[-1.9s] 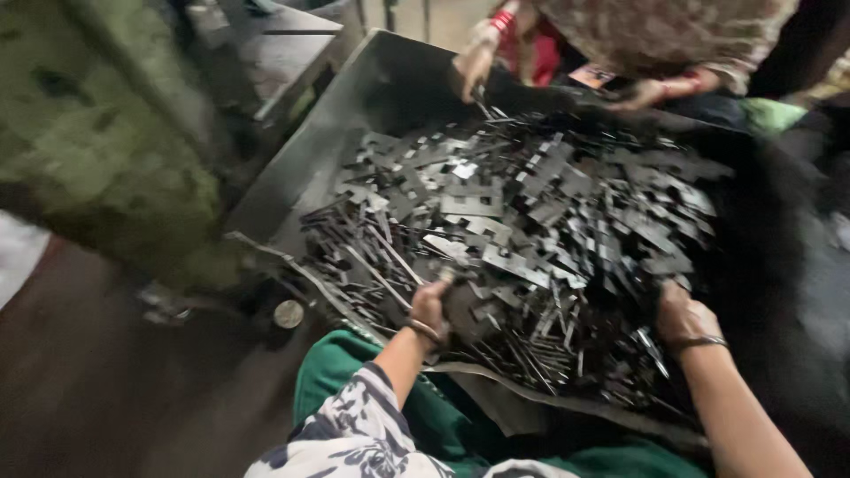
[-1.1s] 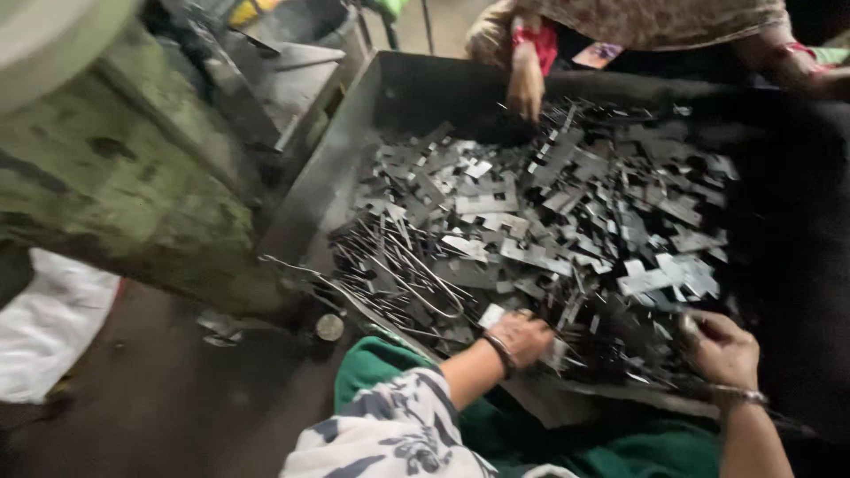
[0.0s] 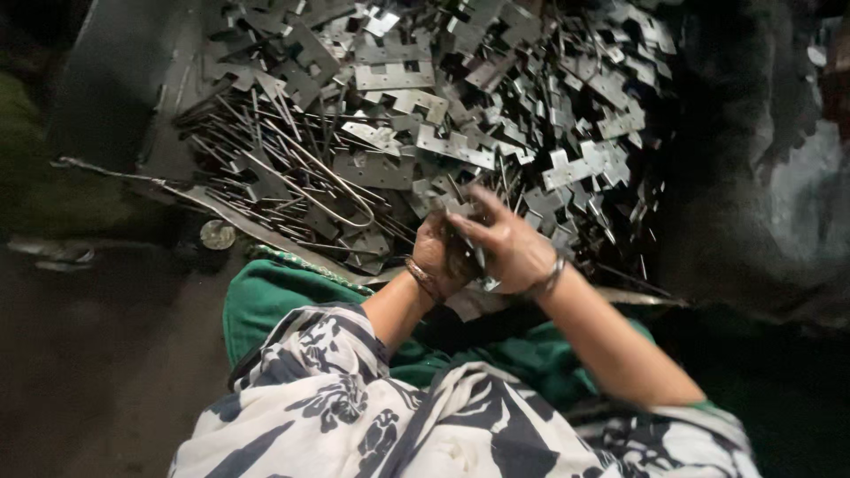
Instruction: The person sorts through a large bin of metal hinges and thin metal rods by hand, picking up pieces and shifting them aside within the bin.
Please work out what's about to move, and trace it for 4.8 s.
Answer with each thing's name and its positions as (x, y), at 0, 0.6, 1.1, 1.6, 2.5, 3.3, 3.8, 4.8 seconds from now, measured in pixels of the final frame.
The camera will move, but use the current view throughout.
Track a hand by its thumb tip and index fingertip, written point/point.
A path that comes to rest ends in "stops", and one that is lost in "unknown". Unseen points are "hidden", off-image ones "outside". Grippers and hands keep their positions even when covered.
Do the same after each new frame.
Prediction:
notched metal hinge plate: (465, 232) (792, 145) (781, 173) stops
notched metal hinge plate: hidden hidden hidden hidden (567, 210) (562, 231) (529, 217) (837, 177)
left hand: (442, 201)/(485, 208) (382, 198)/(386, 166) (389, 173)/(403, 150) (364, 198)/(360, 190) (445, 219)/(467, 212) (471, 230)/(490, 216) (454, 175)/(483, 194) (416, 183)/(429, 169)
right hand: (482, 261)/(450, 218) (763, 191)/(796, 167) (644, 180)/(668, 129) (571, 160)/(562, 102) (591, 205)/(594, 188) (591, 205)/(580, 202) (469, 244)/(465, 189) (506, 228)/(513, 184)

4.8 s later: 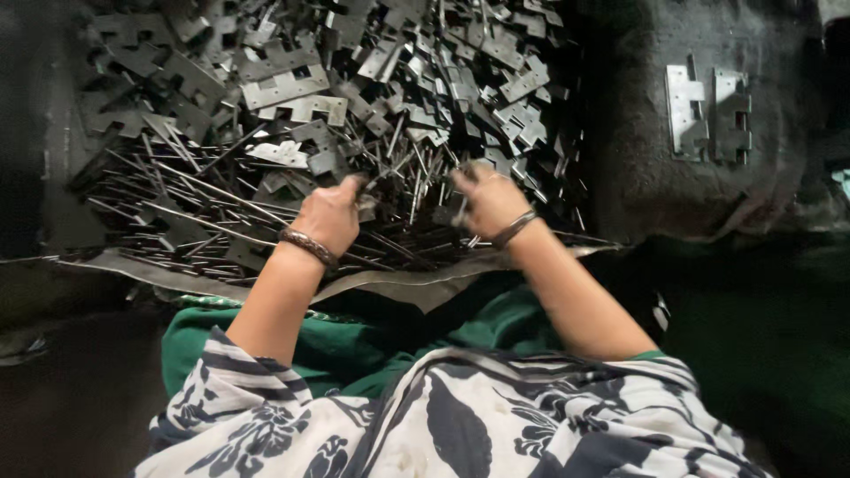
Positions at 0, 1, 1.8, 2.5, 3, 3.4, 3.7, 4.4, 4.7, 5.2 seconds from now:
notched metal hinge plate: hidden hidden (427, 133) (529, 150) (503, 178) (546, 181) (478, 174) (505, 179) (687, 108) (746, 82)
notched metal hinge plate: hidden (307, 162) (349, 164) (298, 202) (446, 210) (449, 186) (361, 213) hidden hidden hidden
left hand: (352, 197)/(362, 179) (271, 174)/(267, 177) (318, 171)/(326, 177) (251, 166)/(276, 151) (432, 208)/(441, 201) (432, 198)/(441, 188) (365, 194)/(380, 185) (288, 81)/(178, 1) (321, 176)/(336, 146) (321, 141)/(331, 122)
right hand: (458, 221)/(456, 175) (461, 188)/(454, 167) (451, 172)/(441, 139) (532, 185)/(538, 159) (505, 199)/(509, 175) (538, 211)/(543, 166) (484, 202)/(478, 170) (510, 184)/(498, 154) (645, 125)/(672, 83) (619, 120)/(624, 98)

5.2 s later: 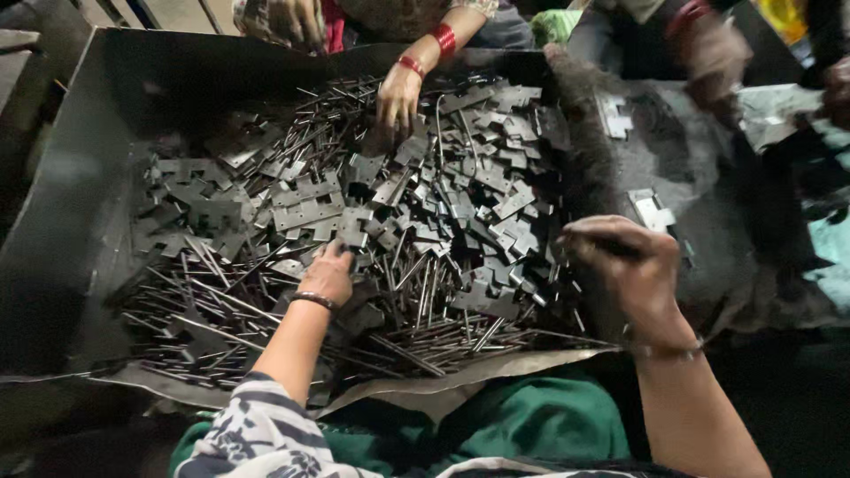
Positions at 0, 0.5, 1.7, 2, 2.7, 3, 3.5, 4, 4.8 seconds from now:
notched metal hinge plate: hidden hidden (545, 306) (479, 305) (529, 269) (646, 220) (645, 229) hidden hidden
notched metal hinge plate: hidden hidden hidden hidden hidden (314, 256) (285, 269) (415, 308) (400, 327)
left hand: (341, 273)/(350, 258) (340, 289)/(344, 273) (367, 307)/(377, 282) (333, 283)/(340, 279) (363, 280)/(321, 259) (327, 272)/(306, 254) (237, 249)/(269, 241) (408, 325)/(415, 308) (401, 303)/(415, 307)
right hand: (580, 250)/(580, 235) (559, 271)/(592, 242) (565, 273)/(529, 275) (479, 309)/(473, 295) (543, 266)/(522, 251) (662, 237)/(667, 204) (525, 268)/(511, 257) (502, 265)/(501, 252) (419, 355)/(390, 312)

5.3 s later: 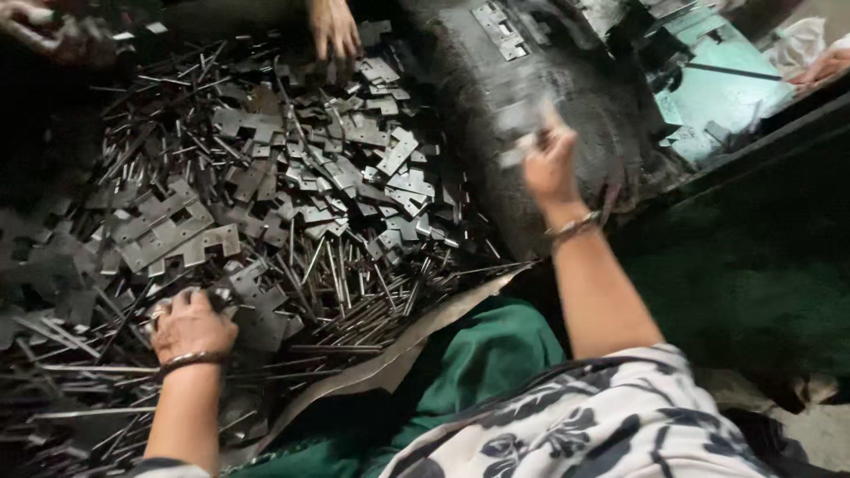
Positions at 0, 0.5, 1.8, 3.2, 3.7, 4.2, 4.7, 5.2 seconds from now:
notched metal hinge plate: (523, 117) (534, 133) hidden hidden hidden hidden hidden hidden
notched metal hinge plate: hidden hidden (381, 243) (411, 232) (359, 237) (306, 304) (447, 160) (511, 130)
notched metal hinge plate: hidden (190, 334) (86, 300) (327, 341) (235, 331) (300, 301) hidden hidden
left hand: (243, 311)/(203, 287) (234, 349)/(193, 331) (149, 290)/(131, 267) (335, 341)/(330, 329) (236, 309)/(245, 290) (301, 286)/(321, 270) (224, 343)/(163, 320) (220, 340)/(156, 317)
right hand: (526, 138)/(533, 98) (398, 193)/(393, 156) (394, 237)/(384, 225) (415, 218)/(402, 212) (372, 252)/(361, 203) (348, 310)/(301, 279) (459, 181)/(462, 146) (424, 200)/(434, 153)

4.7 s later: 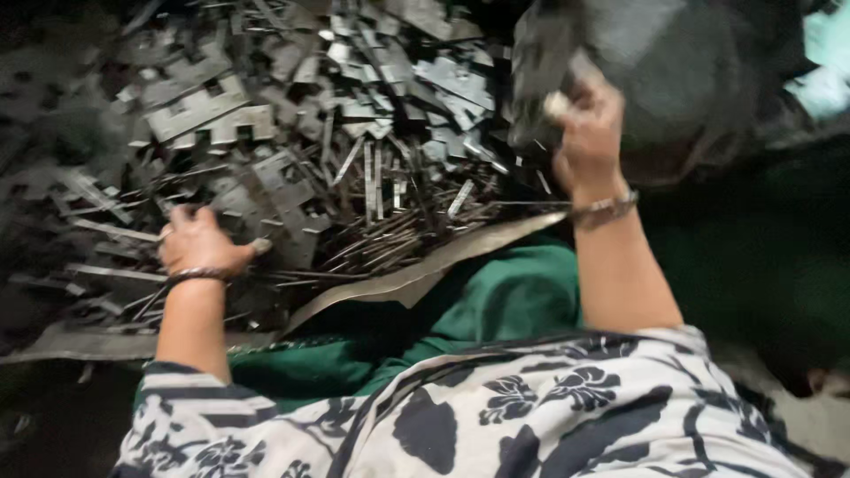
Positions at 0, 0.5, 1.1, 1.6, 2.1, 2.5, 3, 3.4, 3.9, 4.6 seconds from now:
notched metal hinge plate: (542, 73) (628, 44) (628, 44) (628, 44) hidden hidden hidden hidden hidden hidden
notched metal hinge plate: hidden hidden hidden (398, 167) (351, 205) (351, 205) (351, 205) (351, 205) (351, 205) (330, 199)
notched metal hinge plate: hidden hidden hidden hidden (436, 152) (447, 146) (393, 171) (331, 261) (436, 164) (584, 28)
left hand: (269, 246)/(210, 214) (264, 243)/(203, 210) (271, 229)/(224, 209) (314, 220)/(306, 205) (194, 195)/(204, 172) (377, 233)/(385, 222) (317, 203)/(331, 194) (346, 202)/(372, 189) (300, 234)/(242, 168) (207, 169)/(215, 160)
right hand: (548, 103)/(561, 58) (495, 123)/(519, 66) (515, 108)/(514, 101) (454, 138)/(453, 122) (458, 163)/(456, 146) (470, 162)/(457, 136) (426, 194)/(415, 171) (389, 256)/(344, 226) unknown

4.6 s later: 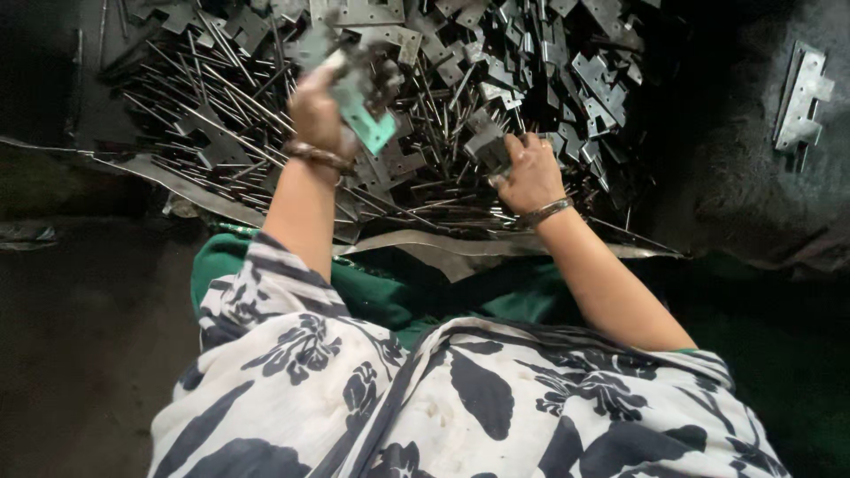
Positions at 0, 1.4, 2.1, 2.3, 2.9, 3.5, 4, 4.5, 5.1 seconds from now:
notched metal hinge plate: (489, 146) (503, 163) (503, 163) (503, 163) (503, 163) (503, 163) (488, 134) (493, 145) (549, 117)
notched metal hinge plate: hidden (543, 148) (500, 140) (447, 181) (457, 190) (825, 50) (786, 93) hidden hidden
notched metal hinge plate: (352, 96) (455, 175) (424, 165) (439, 170) hidden hidden hidden hidden hidden
notched metal hinge plate: hidden hidden hidden hidden hidden hidden (381, 64) (413, 172) (372, 141)
left hand: (370, 66)/(375, 62) (435, 190)/(464, 134) (431, 142)/(442, 119) (423, 134)/(463, 136) (458, 140)/(482, 163) (390, 148)/(350, 79) (407, 94)/(379, 50) (425, 174)/(424, 168) (377, 116)/(393, 102)
right hand: (495, 179)/(508, 139) (553, 160)/(550, 147) (514, 177)/(514, 134) (469, 228)/(459, 174) (472, 221)/(467, 180) (782, 110)/(826, 69) (506, 163)/(518, 124) (505, 165)/(520, 128) (562, 136)/(565, 120)

